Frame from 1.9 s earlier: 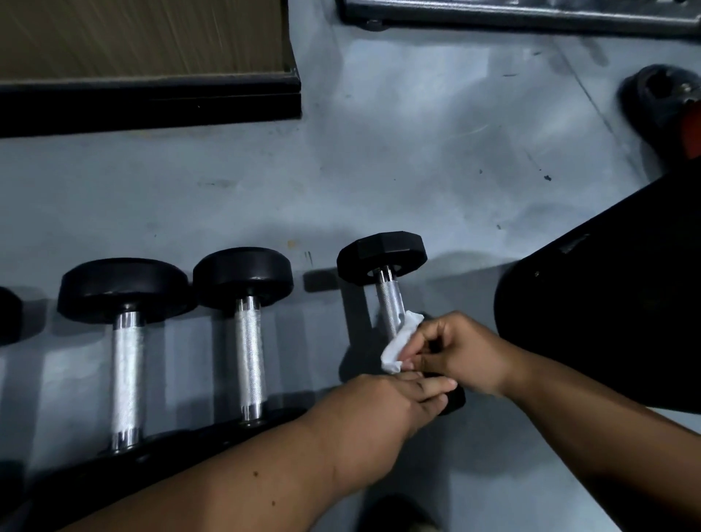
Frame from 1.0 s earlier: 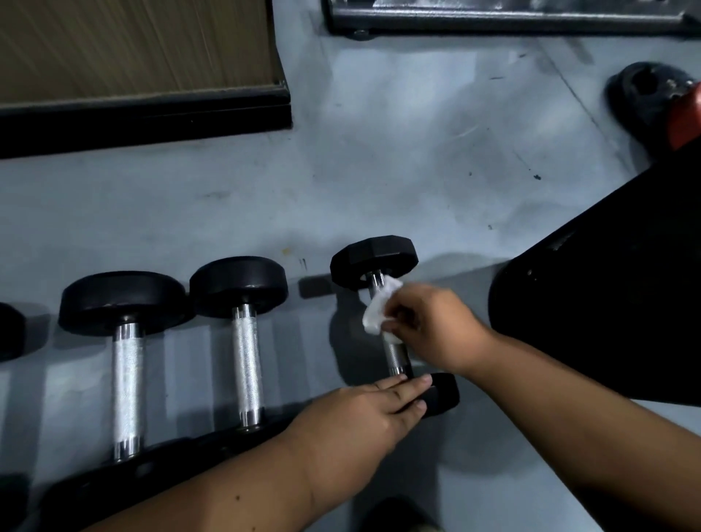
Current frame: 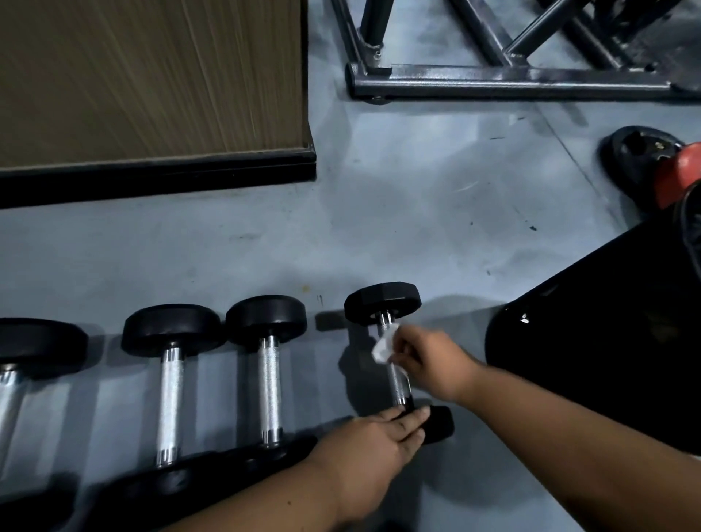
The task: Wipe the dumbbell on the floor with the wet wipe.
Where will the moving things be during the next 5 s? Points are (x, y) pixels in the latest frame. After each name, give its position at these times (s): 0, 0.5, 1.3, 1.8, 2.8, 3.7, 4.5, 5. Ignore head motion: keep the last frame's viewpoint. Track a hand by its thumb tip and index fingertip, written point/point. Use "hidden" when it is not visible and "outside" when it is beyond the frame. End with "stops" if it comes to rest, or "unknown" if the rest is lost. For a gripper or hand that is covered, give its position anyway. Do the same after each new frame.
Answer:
white wet wipe: (384, 344) (384, 349) (387, 354) (408, 380) (405, 350) (402, 330) (425, 361) (423, 344)
black dumbbell with faceted heads: (395, 367) (394, 365) (398, 363) (412, 359) (416, 363) (418, 361) (432, 356) (435, 356)
left hand: (391, 444)/(429, 421) (405, 473)/(433, 450) (405, 489)/(437, 462) (442, 465)/(463, 445) (434, 442)/(457, 430) (418, 453)/(433, 437) (457, 450)/(463, 434) (448, 419)/(479, 387)
right hand: (394, 369)/(402, 363) (390, 366)/(396, 358) (395, 364)/(403, 363) (415, 387)/(422, 384) (412, 368)/(421, 364) (414, 332)/(413, 335) (443, 364)/(439, 370) (439, 354)/(435, 360)

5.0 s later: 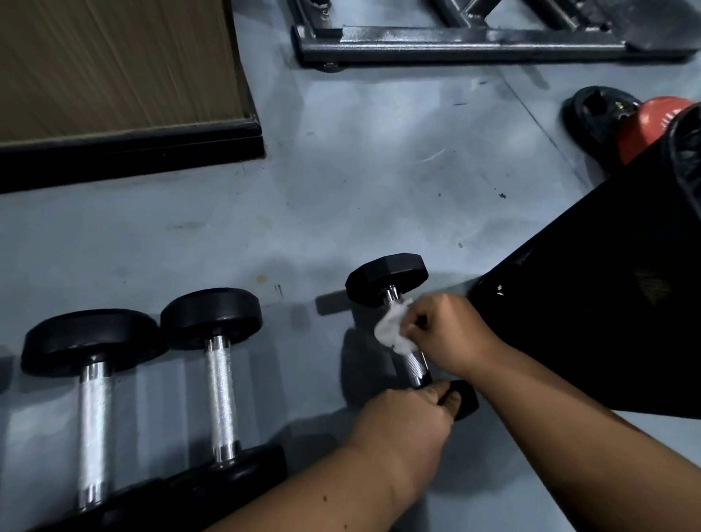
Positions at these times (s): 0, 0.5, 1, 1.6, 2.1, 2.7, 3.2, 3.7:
white wet wipe: (394, 328) (388, 311) (387, 307) (393, 316) (410, 350) (418, 352) (426, 366) (419, 340)
black dumbbell with faceted heads: (407, 340) (407, 341) (409, 342) (412, 342) (419, 338) (428, 337) stops
left hand: (425, 409)/(458, 368) (416, 457)/(430, 442) (425, 436)/(436, 436) (436, 443)/(458, 407) (445, 451)/(464, 450) (470, 441)/(484, 440) (450, 465)/(463, 458) (447, 459)/(463, 454)
right hand: (413, 337)/(409, 344) (404, 315)/(399, 318) (404, 310)/(398, 315) (406, 313)/(403, 318) (428, 351)/(425, 355) (432, 350)/(429, 356) (447, 368)/(444, 373) (434, 345)/(436, 349)

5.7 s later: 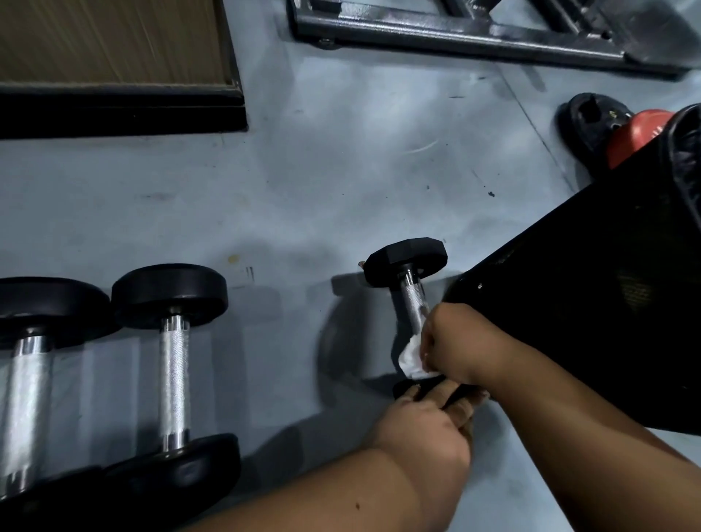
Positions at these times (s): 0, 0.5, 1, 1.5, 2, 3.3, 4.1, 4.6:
white wet wipe: (414, 358) (416, 362) (408, 324) (398, 300) (405, 320) (401, 309) (417, 362) (405, 362)
right hand: (429, 348)/(428, 347) (435, 343)/(433, 345) (429, 319)/(428, 320) (417, 305)/(419, 312) (416, 330)/(421, 324) (404, 296)/(414, 296) (422, 346)/(426, 341) (416, 348)/(422, 351)

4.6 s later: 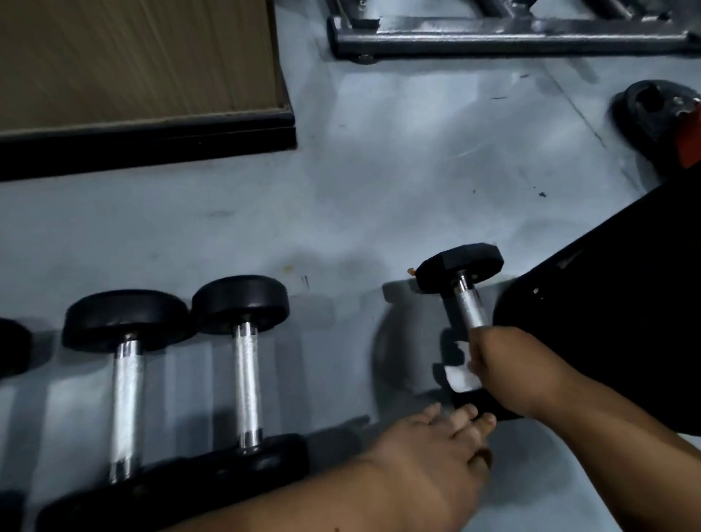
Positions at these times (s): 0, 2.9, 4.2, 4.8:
white wet wipe: (461, 371) (264, 362) (277, 422) (273, 402)
right hand: (472, 357)/(478, 360) (275, 363)/(271, 358) (285, 419)/(280, 417) (281, 397)/(277, 395)

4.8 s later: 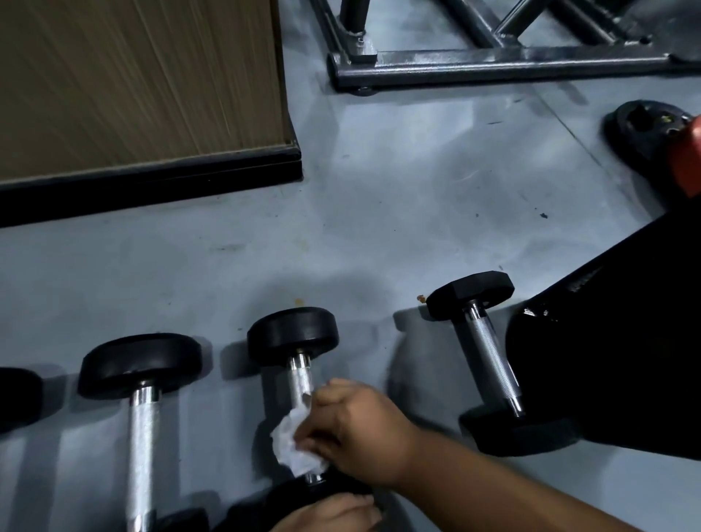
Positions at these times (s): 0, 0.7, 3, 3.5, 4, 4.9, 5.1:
white wet wipe: (294, 442) (287, 387) (295, 434) (296, 450) (314, 438) (323, 377) (332, 426)
black dumbbell with round heads: hidden hidden (300, 412) (304, 416) (320, 414) (338, 411) (340, 411)
right hand: (302, 436)/(298, 434) (294, 391)/(294, 387) (309, 433)/(307, 428) (305, 448)/(299, 444) (316, 438)/(316, 437) (325, 375)/(324, 373) (340, 429)/(337, 427)

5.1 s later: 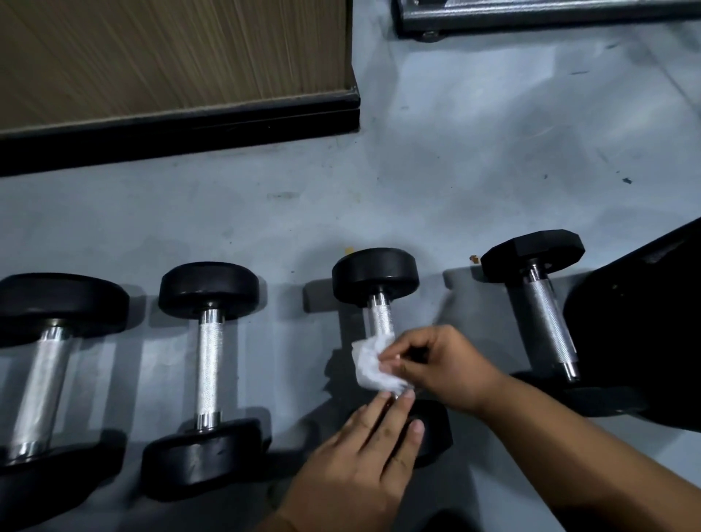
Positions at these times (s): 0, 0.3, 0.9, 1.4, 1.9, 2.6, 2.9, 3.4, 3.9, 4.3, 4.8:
white wet wipe: (377, 364) (377, 317) (385, 316) (388, 330) (395, 343) (398, 331) (398, 336) (401, 358) (400, 356) (399, 376) (403, 376)
black dumbbell with round heads: (387, 349) (390, 348) (397, 347) (397, 346) (404, 346) (406, 346) (407, 346) stops
left hand: (393, 439)/(410, 421) (405, 442)/(420, 422) (421, 460)/(438, 417) (421, 462)/(430, 416) (434, 457)/(442, 425) (438, 458)/(447, 427) (437, 455)/(449, 425) (441, 458)/(451, 424) (441, 459)/(451, 427) (442, 441)/(449, 420) (446, 454)/(461, 427)
right hand: (384, 368)/(382, 365) (379, 312)/(378, 309) (387, 312)/(386, 309) (392, 329)/(391, 324) (398, 342)/(395, 338) (401, 341)/(399, 339) (402, 337)/(398, 332) (402, 347)/(398, 344) (402, 351)/(397, 347) (407, 385)/(404, 383) (412, 376)/(407, 374)

